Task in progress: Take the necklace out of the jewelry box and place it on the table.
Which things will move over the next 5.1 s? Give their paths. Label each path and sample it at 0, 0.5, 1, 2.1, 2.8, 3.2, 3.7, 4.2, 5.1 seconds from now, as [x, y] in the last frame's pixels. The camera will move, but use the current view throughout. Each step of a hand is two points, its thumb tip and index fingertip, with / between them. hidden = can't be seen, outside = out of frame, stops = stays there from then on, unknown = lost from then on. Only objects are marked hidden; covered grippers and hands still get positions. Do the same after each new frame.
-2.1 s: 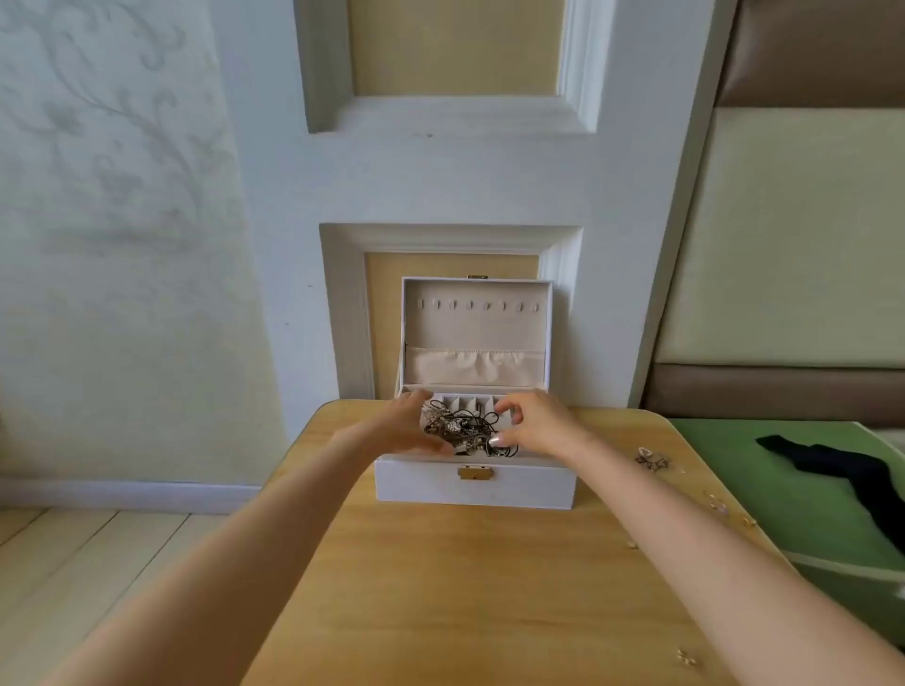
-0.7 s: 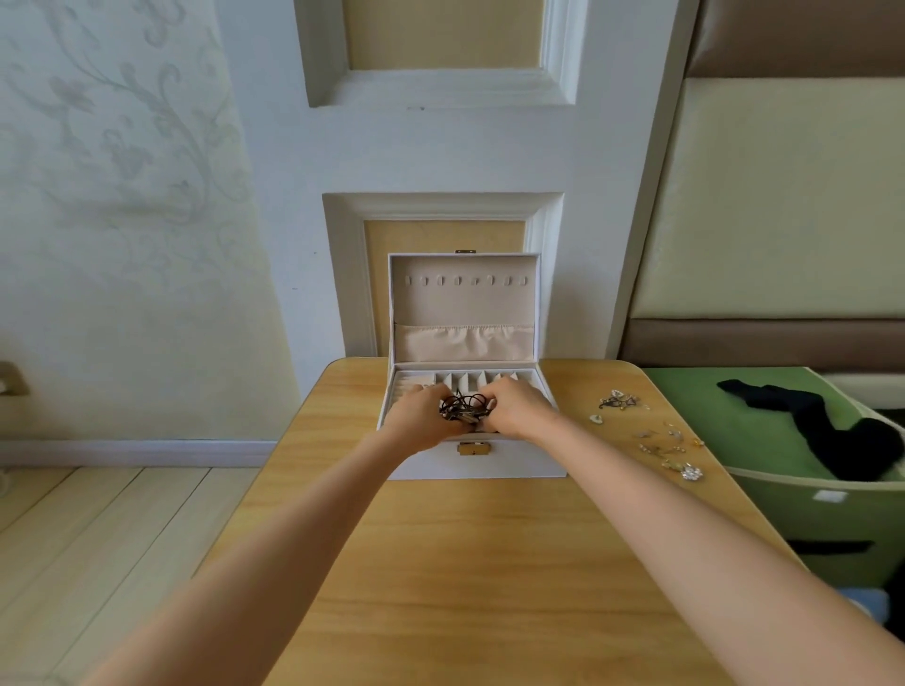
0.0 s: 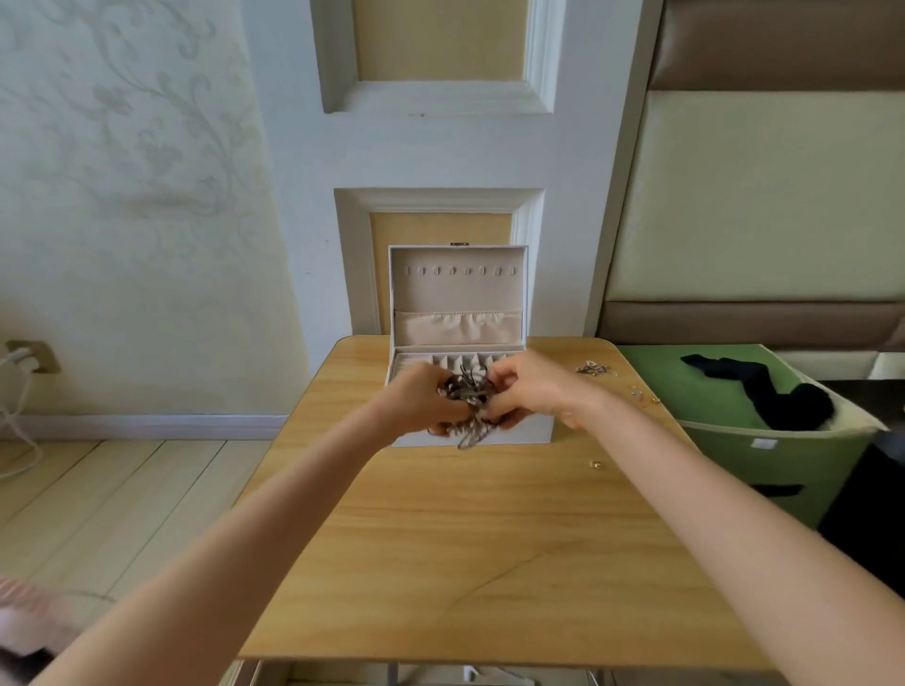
tangled bunch of necklaces: [468, 400] [477, 538] [474, 537] [472, 544] [476, 542] [467, 535] [466, 537] [478, 545] [482, 554]
thin silver chain necklace: hidden hidden hidden hidden hidden hidden hidden [474, 494] [508, 455]
left hand: [465, 411]/[461, 410] [465, 547]/[469, 520] [465, 564]/[440, 490] [443, 508]/[445, 489] [449, 515]/[454, 500] [460, 534]/[462, 513] [460, 541]/[457, 520] [480, 516]/[484, 481] [485, 524]/[484, 528]
right hand: [487, 418]/[481, 403] [496, 550]/[495, 531] [513, 537]/[501, 521] [485, 511]/[470, 486] [507, 513]/[493, 495] [464, 575]/[454, 557] [474, 530]/[473, 530] [511, 480]/[509, 474] [580, 404]/[572, 386]

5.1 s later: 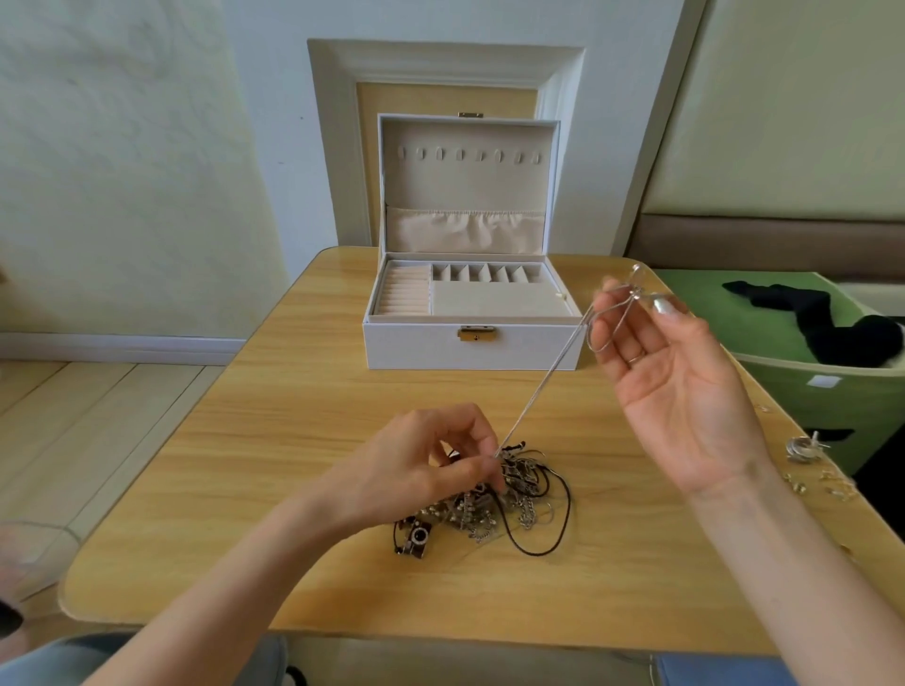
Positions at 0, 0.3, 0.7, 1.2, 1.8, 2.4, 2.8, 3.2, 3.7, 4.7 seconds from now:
tangled bunch of necklaces: [491, 498] [480, 495] [480, 495] [480, 495] [480, 495] [488, 511] [501, 503] [486, 509] [493, 503] [478, 485]
thin silver chain necklace: [563, 354] [549, 368] [490, 316] [462, 381] [446, 381] stops
left hand: [499, 463]/[498, 468] [490, 398]/[491, 402] [405, 332]/[407, 338] [371, 371]/[372, 372] [379, 370]/[378, 349] [466, 481]/[469, 469] [505, 504]/[496, 446] [481, 529]/[483, 450] [478, 512]/[485, 455] [449, 440]/[443, 429]
right hand: [644, 305]/[631, 280] [621, 316]/[614, 300] [619, 322]/[623, 318] [552, 375]/[554, 371] [548, 364]/[538, 359] [494, 474]/[505, 467] [501, 440]/[502, 422] [497, 523]/[504, 499] [528, 435]/[538, 414] [509, 423]/[509, 411]

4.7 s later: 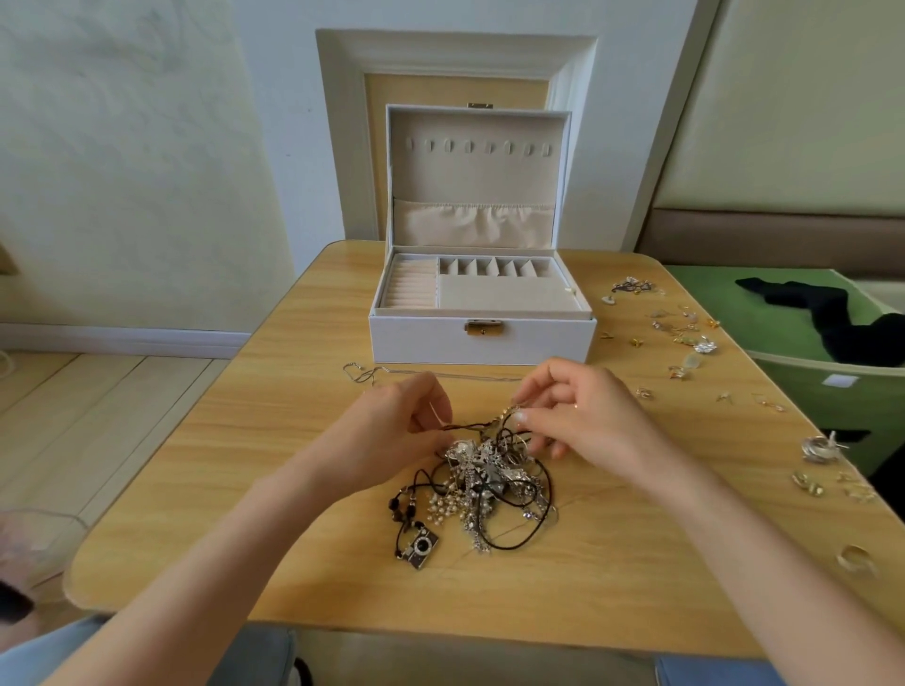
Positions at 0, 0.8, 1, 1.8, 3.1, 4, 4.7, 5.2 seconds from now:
tangled bunch of necklaces: [484, 481] [489, 485] [495, 496] [502, 491] [512, 495] stops
sparkly silver link necklace: hidden hidden hidden [480, 453] [483, 327] [464, 347] [465, 394] [456, 395]
left hand: [455, 434]/[449, 423] [480, 459]/[472, 447] [506, 495]/[479, 467] [470, 449]/[462, 447] [427, 331]/[435, 344] [379, 342]/[384, 344] [380, 380]/[368, 381] [380, 376]/[377, 365]
right hand: [516, 418]/[517, 406] [477, 434]/[480, 431] [481, 457]/[473, 451] [503, 435]/[513, 428] [553, 358]/[546, 337] [564, 356]/[559, 352] [554, 388]/[556, 388] [552, 389]/[524, 384]

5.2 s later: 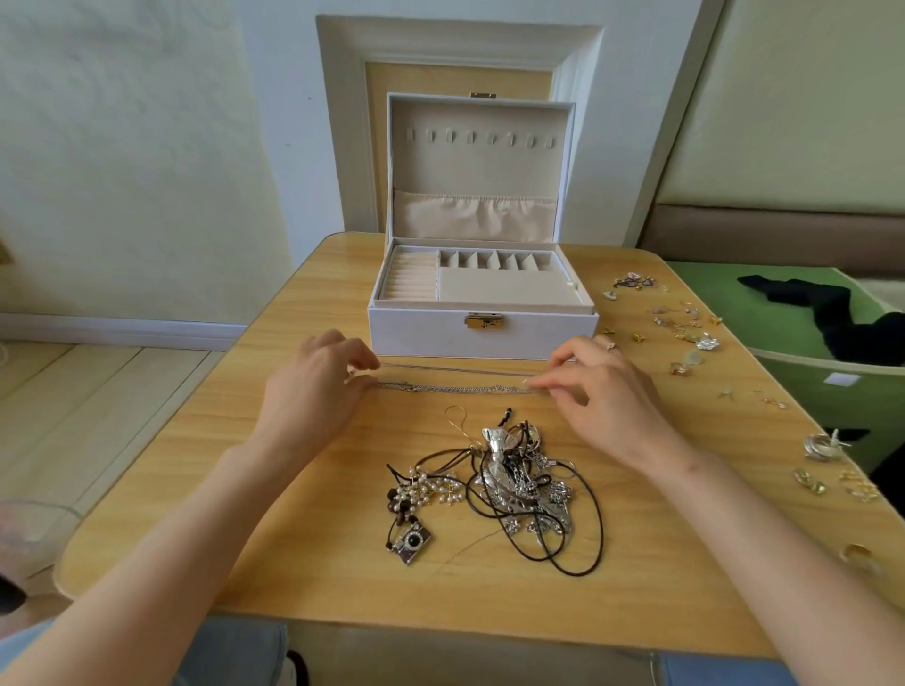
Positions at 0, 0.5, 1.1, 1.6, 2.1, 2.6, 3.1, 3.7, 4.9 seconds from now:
tangled bunch of necklaces: [509, 488] [509, 488] [545, 494] [547, 502] [565, 484] [556, 494] [558, 492] stops
black cord necklace with silver bow: [496, 451] [496, 451] [533, 467] [513, 497] [506, 460] [506, 414] [470, 337] [416, 362] [307, 313]
black cord necklace with camera pendant: [412, 542] [412, 542] [348, 533] [352, 535] [356, 537] stops
pearl bead necklace: [428, 489] [428, 489] [385, 477] [394, 491] stops
left hand: [378, 368]/[376, 358] [478, 466]/[456, 438] [412, 487]/[433, 457] [559, 541]/[540, 488] [500, 489]/[497, 449] [496, 442]/[495, 418] [459, 353]/[460, 365] [410, 353]/[405, 356] [296, 304]/[285, 305]
right hand: [552, 383]/[524, 378] [503, 436]/[479, 412] [553, 482]/[557, 469] [549, 509]/[544, 488] [577, 468]/[578, 464] [571, 430]/[553, 405] [542, 510]/[531, 476] [566, 448]/[565, 440] [580, 446]/[586, 444]

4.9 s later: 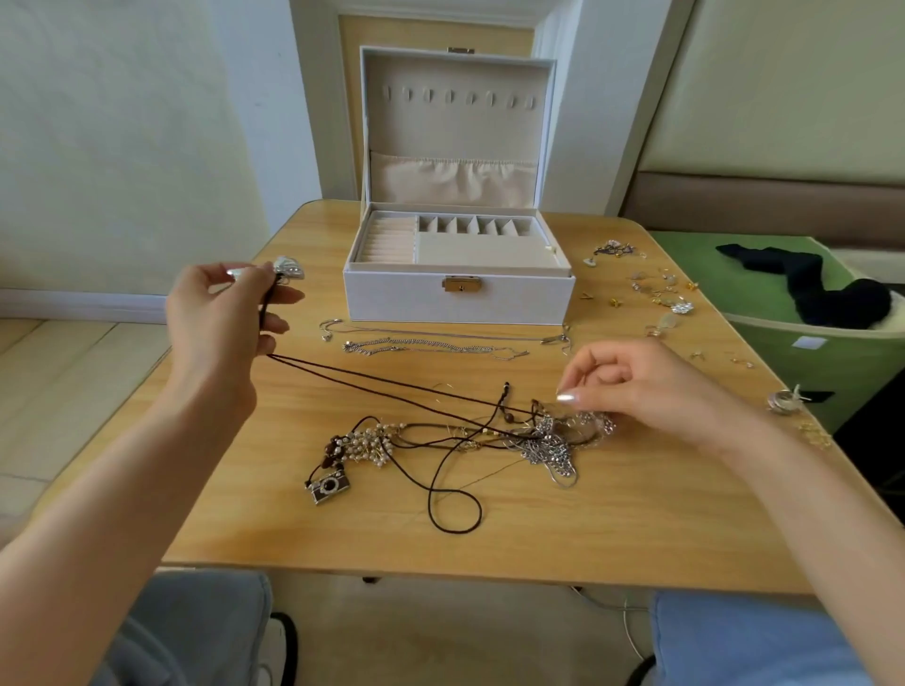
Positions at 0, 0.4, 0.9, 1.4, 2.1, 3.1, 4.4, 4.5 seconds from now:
black cord necklace with silver bow: [277, 272] [258, 325] [285, 383] [278, 389] stops
left hand: [266, 263]/[255, 265] [264, 320]/[253, 317] [309, 396]/[284, 388] [526, 420]/[523, 385] [457, 337]/[469, 359] [497, 382]/[471, 359] [449, 359]/[444, 356] [444, 366]/[442, 354]
right hand: [553, 402]/[560, 400] [555, 400]/[546, 394] [553, 370]/[546, 361] [539, 345]/[530, 336] [559, 363]/[540, 357] [541, 412]/[529, 395] [546, 391]/[550, 382] [520, 401]/[518, 392]

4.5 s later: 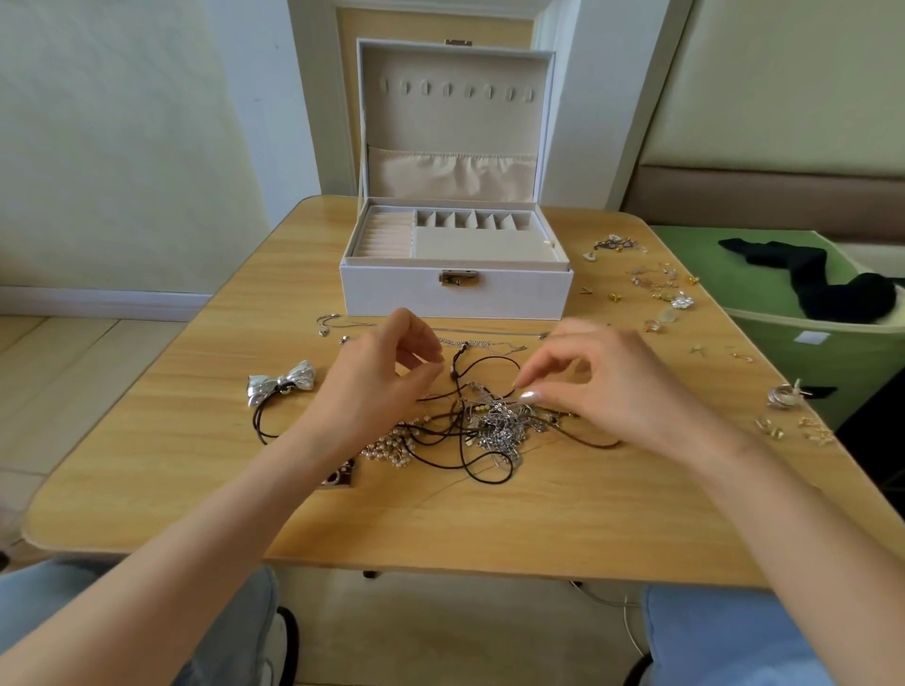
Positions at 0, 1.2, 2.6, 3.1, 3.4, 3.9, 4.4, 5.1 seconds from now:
tangled bunch of necklaces: [495, 429] [450, 430] [468, 414] [468, 417] [467, 415] [469, 430] stops
black cord necklace with camera pendant: [339, 474] [339, 474] [369, 449] [334, 449] [333, 409] [374, 454] [386, 474] [378, 480]
pearl bead necklace: [390, 446] [390, 446] [489, 336] [435, 378] [448, 363] [411, 396] [423, 392] [364, 364]
left hand: [440, 360]/[437, 348] [386, 405]/[381, 399] [439, 370]/[435, 377] [398, 318]/[398, 333] [392, 319]/[391, 337] [407, 337]/[416, 354] [436, 402]/[437, 383] [393, 300]/[435, 364]
right hand: [516, 396]/[514, 387] [452, 394]/[444, 393] [502, 320]/[498, 314] [464, 376]/[472, 374] [507, 331]/[517, 333] [446, 401]/[429, 378] [447, 360]/[446, 367] [443, 339]/[435, 344]

